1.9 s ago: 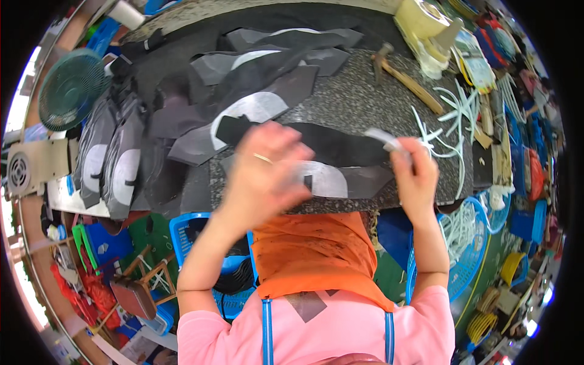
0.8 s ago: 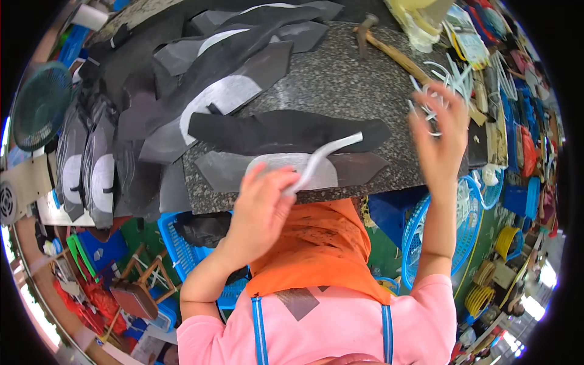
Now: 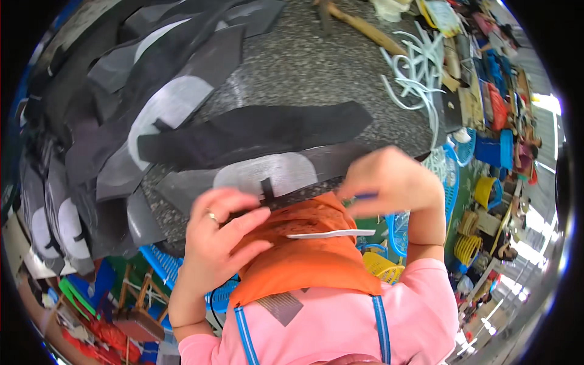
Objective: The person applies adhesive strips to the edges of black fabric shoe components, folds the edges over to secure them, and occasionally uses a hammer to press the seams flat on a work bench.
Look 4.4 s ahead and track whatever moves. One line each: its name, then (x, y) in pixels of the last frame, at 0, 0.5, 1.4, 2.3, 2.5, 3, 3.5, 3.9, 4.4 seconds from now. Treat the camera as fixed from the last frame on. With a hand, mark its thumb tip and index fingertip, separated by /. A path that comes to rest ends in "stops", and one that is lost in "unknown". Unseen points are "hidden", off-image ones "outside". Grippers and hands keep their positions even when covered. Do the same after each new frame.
black shoe upper with grey lining: (260, 151) (260, 151) (260, 151) (253, 169) (257, 168) (273, 161) (269, 160) (273, 157) (251, 166)
white adhesive strip: hidden (465, 81) (267, 189) (273, 175) (270, 175) (270, 170) (271, 172) (280, 169) (246, 180)
left hand: (259, 238)/(263, 212) (272, 215)/(276, 178) (217, 195)/(209, 190) (283, 207)/(286, 187) (285, 209)/(287, 186) (276, 204)/(280, 182) (296, 204)/(294, 174) (296, 205)/(296, 168) (288, 200)/(281, 192)
right hand: (356, 195)/(357, 189) (455, 92)/(447, 87) (282, 194)/(297, 188) (300, 176)/(316, 168) (294, 166)/(307, 160) (302, 218)/(316, 199) (318, 161)/(317, 145) (340, 153)/(348, 151) (279, 154)/(264, 113)

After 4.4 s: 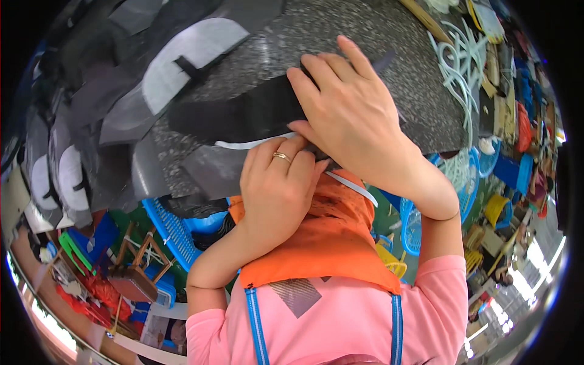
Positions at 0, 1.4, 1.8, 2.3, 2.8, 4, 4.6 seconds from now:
black shoe upper with grey lining: (274, 123) (306, 147) (306, 144) (310, 137) (315, 142) (313, 151) (248, 133)
white adhesive strip: (265, 141) (359, 121) hidden hidden hidden hidden hidden
left hand: (308, 169)/(302, 159) (293, 169)/(295, 142) (321, 172)/(334, 150) (334, 158)/(343, 141) (322, 178)/(331, 160) (301, 194)/(312, 173) (269, 199)/(234, 147)
right hand: (305, 118)/(294, 70) (378, 167)/(365, 145) (372, 149)/(369, 123) (379, 113)/(381, 97) (357, 162)/(352, 132) (362, 166)/(352, 150) (307, 157)/(302, 143)

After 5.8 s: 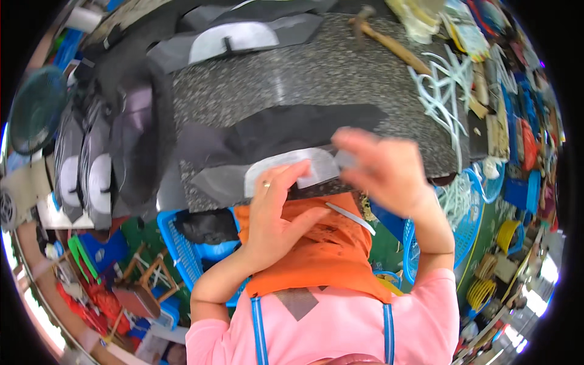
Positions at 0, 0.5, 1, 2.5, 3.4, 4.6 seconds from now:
black shoe upper with grey lining: (283, 151) (278, 156) (277, 154) (285, 150) (261, 176) (290, 163)
white adhesive strip: (345, 159) (275, 168) (280, 159) (290, 158) (351, 140) hidden
left hand: (311, 205)/(308, 171) (233, 173)/(227, 171) (273, 205)/(266, 168) (291, 193)/(293, 176) (232, 206)/(234, 178) (318, 185)/(324, 167)
right hand: (353, 164)/(347, 126) (301, 171)/(308, 165) (309, 153)/(324, 153) (347, 133)/(357, 106) (294, 209)/(284, 195) (356, 135)/(359, 121)

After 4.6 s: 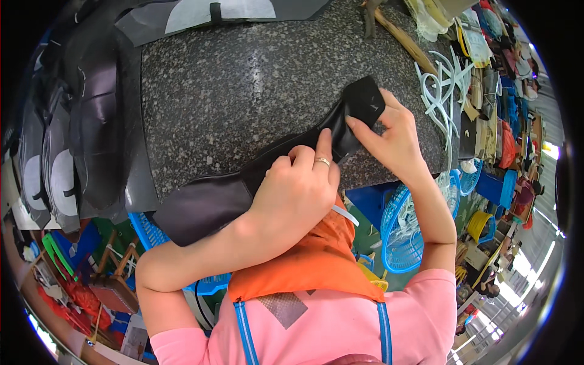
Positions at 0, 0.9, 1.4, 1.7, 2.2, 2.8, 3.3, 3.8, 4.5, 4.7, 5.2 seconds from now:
black shoe upper with grey lining: (283, 160) (287, 156) (287, 158) (288, 158) (292, 151) (111, 131) stops
black shoe upper with grey lining: (217, 11) (217, 11) (217, 11) (217, 11) (217, 11) (217, 11) (316, 62) (305, 140) (285, 149) stops
white adhesive strip: hidden hidden hidden hidden hidden hidden hidden (444, 87) (384, 172) (311, 175) (304, 168)
left hand: (306, 180)/(314, 160) (280, 172)/(281, 156) (284, 191)/(284, 177) (286, 194)/(284, 179) (263, 192)/(267, 172) (151, 69)/(139, 29) (264, 93)/(296, 62) (291, 191)/(311, 175) (287, 221)/(290, 218) (225, 174)/(224, 173) (223, 170)/(207, 143)
right hand: (351, 127)/(355, 112) (318, 178)/(317, 144) (318, 193)/(306, 179) (321, 189)/(306, 177) (318, 176)/(311, 163) (320, 221)/(314, 208) (419, 101)/(425, 100) (457, 104)/(451, 93) (356, 216)/(368, 199) (305, 180)/(322, 177) (302, 167)/(312, 165)

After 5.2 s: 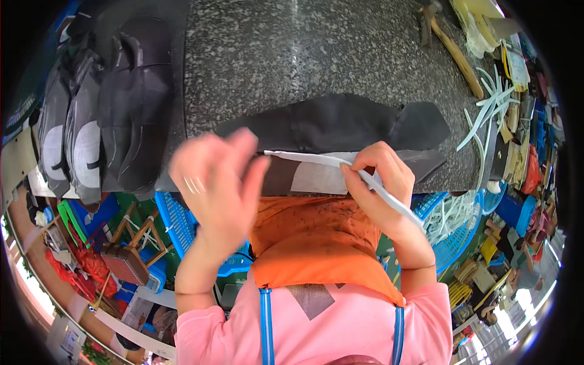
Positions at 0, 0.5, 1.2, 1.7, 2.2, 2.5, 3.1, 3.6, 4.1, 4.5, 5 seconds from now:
black shoe upper with grey lining: (328, 146) (327, 139) (343, 142) (319, 151) (315, 176) (315, 173) (334, 169) (341, 162) (334, 159) (350, 164) (344, 164)
white adhesive strip: (347, 165) (338, 149) (340, 149) (313, 152) (347, 145) (369, 142) (411, 135) hidden hidden hidden hidden
left hand: (264, 158)/(252, 129) (340, 198)/(353, 166) (346, 194)/(349, 173) (288, 185)/(293, 167) (281, 185)/(265, 153) (250, 191)/(271, 166) (338, 182)/(347, 161) (350, 183)/(365, 163) (360, 172)/(374, 156) (332, 174)/(334, 164) (334, 183)/(333, 174)
right hand: (346, 164)/(358, 164) (368, 153)/(373, 153) (407, 141)/(428, 125) (328, 133)/(339, 115) (334, 201)/(320, 186) (330, 204)/(319, 189) (401, 192)/(397, 161) (398, 155)/(404, 135) (415, 145)/(425, 121) (376, 181)/(389, 149) (358, 192)/(353, 181)

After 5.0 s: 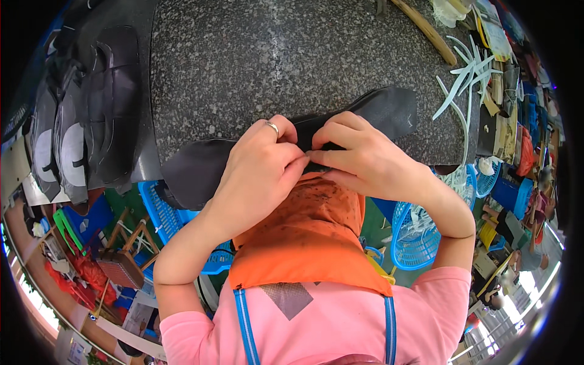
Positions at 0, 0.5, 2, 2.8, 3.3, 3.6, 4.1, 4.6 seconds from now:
black shoe upper with grey lining: (301, 139) (270, 91) (118, 103) stops
black shoe upper with grey lining: hidden outside (303, 121) (274, 129) (280, 130) (282, 126) stops
white adhesive strip: hidden hidden (502, 101) (280, 146) (286, 145) (289, 136) (295, 147) (295, 134)
left hand: (298, 163)/(297, 154) (255, 157)/(203, 84) (275, 177)/(288, 141) (225, 151)/(222, 152) (256, 167)/(249, 138) (256, 168)/(241, 133) (252, 168)/(242, 134) (282, 176)/(276, 140)
right hand: (326, 171)/(318, 159) (313, 155)/(319, 139) (525, 97)/(520, 89) (295, 156)/(308, 147) (308, 143)/(319, 141) (328, 133)/(341, 133) (326, 146)/(338, 144) (323, 128)/(339, 127)

